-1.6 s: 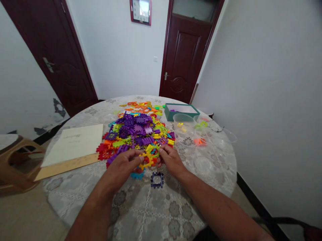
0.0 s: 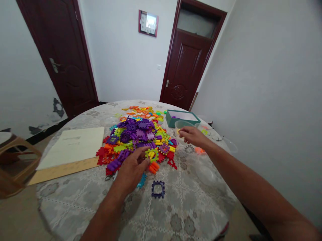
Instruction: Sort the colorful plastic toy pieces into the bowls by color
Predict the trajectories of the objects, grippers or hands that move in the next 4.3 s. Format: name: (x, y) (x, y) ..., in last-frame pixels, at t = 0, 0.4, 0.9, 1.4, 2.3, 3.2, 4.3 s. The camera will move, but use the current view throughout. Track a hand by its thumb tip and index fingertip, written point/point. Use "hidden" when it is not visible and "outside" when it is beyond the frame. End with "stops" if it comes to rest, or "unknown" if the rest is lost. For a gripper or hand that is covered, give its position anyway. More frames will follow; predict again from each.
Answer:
lime green square frame piece: (152, 155) (173, 166) (204, 129) hidden hidden hidden hidden
dark purple square frame piece: (158, 189) (158, 189) (158, 189) (158, 189) (158, 189) (165, 171) (154, 149)
purple toothed piece: hidden hidden hidden hidden (167, 153) (158, 168) (155, 143)
left hand: (151, 159)/(151, 149) (169, 171)/(171, 159) (130, 147)/(129, 144) (115, 148)/(116, 145) (113, 150)/(115, 146) (135, 154)/(136, 150) (128, 157)/(127, 144)
right hand: (181, 134)/(178, 135) (173, 162)/(171, 162) (207, 127)/(206, 127) (175, 146)/(172, 145) (167, 159)/(165, 151) (161, 179)/(154, 163) (150, 147)/(151, 146)

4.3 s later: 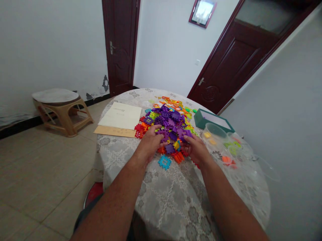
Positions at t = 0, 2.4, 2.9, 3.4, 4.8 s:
dark purple square frame piece: (187, 139) (213, 120) stops
light blue square frame piece: (165, 162) (165, 162) (165, 162) (167, 163) (180, 161)
light blue toothed piece: hidden (182, 144) (182, 144) (185, 154) (184, 159)
left hand: (164, 137)/(164, 126) (160, 127)/(158, 125) (167, 144)/(168, 144) (161, 170)/(166, 163) (180, 166)/(181, 160)

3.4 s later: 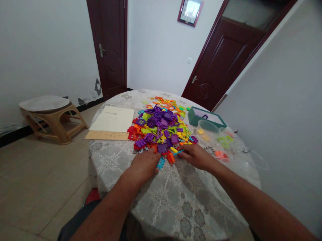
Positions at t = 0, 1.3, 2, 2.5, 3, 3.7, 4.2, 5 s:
light blue square frame piece: (161, 163) (172, 160) (218, 153) (259, 155) (244, 163) stops
light blue toothed piece: (178, 153) (176, 158) (220, 152) (260, 155) (247, 165) stops
purple gear piece: hidden hidden hidden hidden (164, 148) (163, 150) (177, 143) (177, 142)
left hand: (154, 170)/(160, 163) (173, 165)/(174, 159) (174, 149)/(173, 145) (149, 132)/(145, 131) unknown
right hand: (181, 154)/(179, 157) (180, 154)/(175, 159) (228, 153)/(224, 146) (266, 155)/(263, 152) (230, 162)/(225, 157) (164, 156)/(161, 149) (181, 143)/(178, 141) (177, 146)/(177, 138)

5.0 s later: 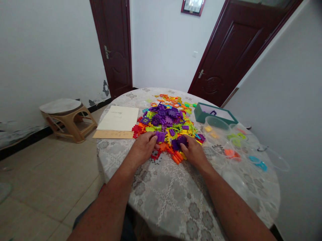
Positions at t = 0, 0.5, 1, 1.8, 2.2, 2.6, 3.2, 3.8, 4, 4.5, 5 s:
purple gear piece: (159, 137) (163, 138) (166, 139) (158, 132) (160, 134) (167, 139) (171, 145) (176, 145) (184, 147) (217, 111) (214, 113)
purple gear piece: (182, 140) (183, 141) (175, 144) (160, 131) (161, 134) (171, 140) (175, 144) (179, 144) (187, 147) (219, 111) hidden
dark purple gear piece: (176, 145) (176, 145) (176, 145) (176, 145) (179, 142) (178, 141) (178, 144) (180, 146) (188, 148) (221, 112) hidden
left hand: (158, 136)/(160, 141) (161, 140)/(163, 141) (166, 142)/(168, 140) (159, 132)/(159, 130) (160, 134)/(159, 130) (169, 140)/(167, 133) (173, 144)/(172, 138) (176, 144)/(177, 139) (187, 152)/(185, 142) (170, 132)/(170, 132) (160, 127)/(158, 128)
right hand: (182, 144)/(182, 135) (182, 144)/(182, 134) (183, 150)/(178, 147) (179, 146)/(176, 139) (176, 145)/(176, 142) (183, 142)/(180, 146) (183, 144)/(179, 136) (178, 151)/(174, 139) (185, 153)/(182, 144) (213, 115)/(214, 112) unknown

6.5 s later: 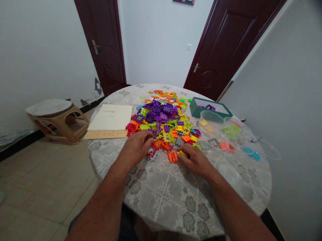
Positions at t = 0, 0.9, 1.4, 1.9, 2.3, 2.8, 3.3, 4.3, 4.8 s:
yellow ridged connector piece: (181, 154) (183, 145) (191, 140) (190, 144) (181, 154) (230, 119) (225, 121) hidden hidden
orange ridged connector piece: (173, 157) (175, 156) (176, 156) (168, 157) (167, 157) (166, 156) (168, 157) (171, 158) (172, 155)
left hand: (152, 139)/(154, 139) (170, 158)/(173, 154) (176, 163)/(175, 160) (165, 161)/(168, 161) (164, 161)/(169, 155) (162, 158)/(167, 152) (164, 160)/(170, 157) (165, 160)/(173, 151) unknown
right hand: (179, 156)/(175, 154) (182, 149)/(179, 140) (192, 142)/(191, 134) (191, 146)/(187, 140) (183, 157)/(181, 153) (232, 121)/(230, 118) (229, 123)/(227, 119) (188, 156)/(182, 149) (190, 149)/(186, 147)

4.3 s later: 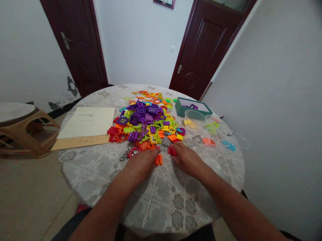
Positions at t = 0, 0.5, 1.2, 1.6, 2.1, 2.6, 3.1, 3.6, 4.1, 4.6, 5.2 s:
orange ridged connector piece: (158, 160) (159, 156) (161, 151) (156, 147) (153, 143) (154, 151) (154, 151) (156, 151) (159, 153) (158, 152) (157, 146)
red square toothed piece: (173, 151) (173, 148) (202, 139) (220, 159) (220, 163) (220, 167) stops
lime green square frame piece: (183, 146) (183, 146) (183, 146) (183, 146) (183, 146) (182, 154) (180, 153) (218, 128) (230, 133) (216, 126) (216, 126)
red triangular frame piece: hidden hidden (182, 151) (182, 151) (182, 151) (179, 154) (177, 157) (175, 160) stops
right hand: (175, 156)/(169, 149) (177, 149)/(173, 147) (207, 141)/(205, 138) (226, 157)/(222, 155) (199, 159)/(193, 152) (182, 158)/(177, 152) (182, 155)/(178, 154) (225, 129)/(223, 131) (237, 133)/(235, 134) (238, 122)/(236, 120) (238, 166)/(234, 163)

